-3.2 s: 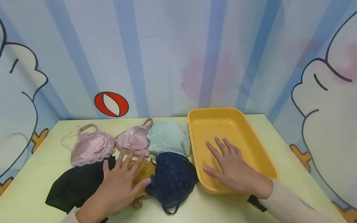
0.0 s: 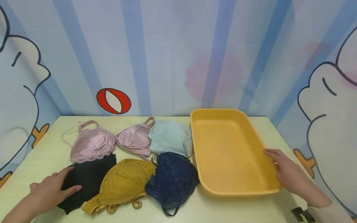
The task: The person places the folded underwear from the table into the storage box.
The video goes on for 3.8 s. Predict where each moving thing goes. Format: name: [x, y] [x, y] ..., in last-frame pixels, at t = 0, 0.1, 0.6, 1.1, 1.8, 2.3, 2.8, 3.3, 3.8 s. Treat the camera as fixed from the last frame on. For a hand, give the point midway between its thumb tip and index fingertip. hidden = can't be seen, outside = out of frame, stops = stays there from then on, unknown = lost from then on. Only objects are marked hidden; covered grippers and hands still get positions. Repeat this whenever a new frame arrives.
black folded bra: [85, 181] [85, 181] [86, 180] [86, 180] [86, 180] [80, 176] [67, 164] [89, 155] hidden
left hand: [85, 173] [85, 173] [86, 170] [86, 173] [84, 169] [73, 165] [54, 156] [70, 148] [95, 140]

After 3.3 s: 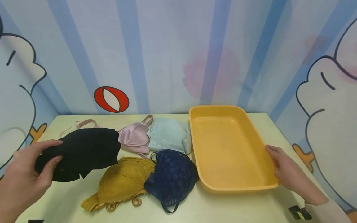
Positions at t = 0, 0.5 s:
black folded bra: [81, 152] [105, 146]
left hand: [68, 147] [92, 139]

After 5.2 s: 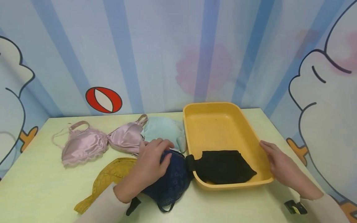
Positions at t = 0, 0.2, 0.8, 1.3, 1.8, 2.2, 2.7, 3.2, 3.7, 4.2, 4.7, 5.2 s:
mustard yellow lace bra: [113, 177] [113, 177] [113, 177] [113, 177] [113, 177] [113, 177] [113, 177] [113, 180] [112, 179] [107, 176] [101, 173] [102, 170]
left hand: [173, 149] [166, 148] [145, 151] [132, 155] [122, 159] [120, 163] [121, 169] [122, 168] [117, 166] [110, 163] [105, 160] [108, 159]

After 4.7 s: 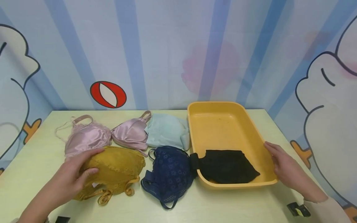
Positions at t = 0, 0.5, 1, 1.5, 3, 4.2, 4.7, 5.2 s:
mustard yellow lace bra: [113, 168] [115, 166] [121, 166] [125, 165] [115, 152] [196, 128] [236, 150] [234, 158]
left hand: [109, 156] [112, 155] [121, 153] [126, 149] [119, 145] [195, 132] [239, 153] [238, 153]

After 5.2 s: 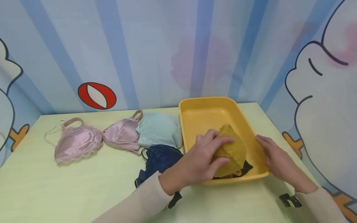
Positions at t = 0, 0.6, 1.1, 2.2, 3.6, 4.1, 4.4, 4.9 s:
mustard yellow lace bra: [226, 153] [221, 160] stops
navy blue lace bra: [160, 162] [160, 162] [160, 162] [160, 162] [161, 170] [162, 166] [161, 165] [154, 160]
left hand: [229, 147] [212, 151] [204, 149] [149, 157] [161, 158] [165, 156] [166, 156] [161, 152]

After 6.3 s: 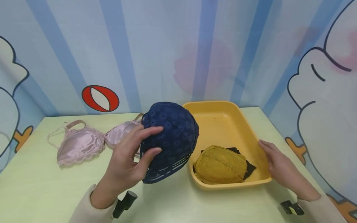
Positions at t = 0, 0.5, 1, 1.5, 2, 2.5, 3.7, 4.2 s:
navy blue lace bra: [168, 140] [207, 132] [243, 140] [262, 144] [247, 150] [224, 158] [227, 162] [227, 162]
left hand: [163, 137] [202, 134] [244, 144] [265, 151] [250, 149] [218, 141] [214, 149] [197, 143]

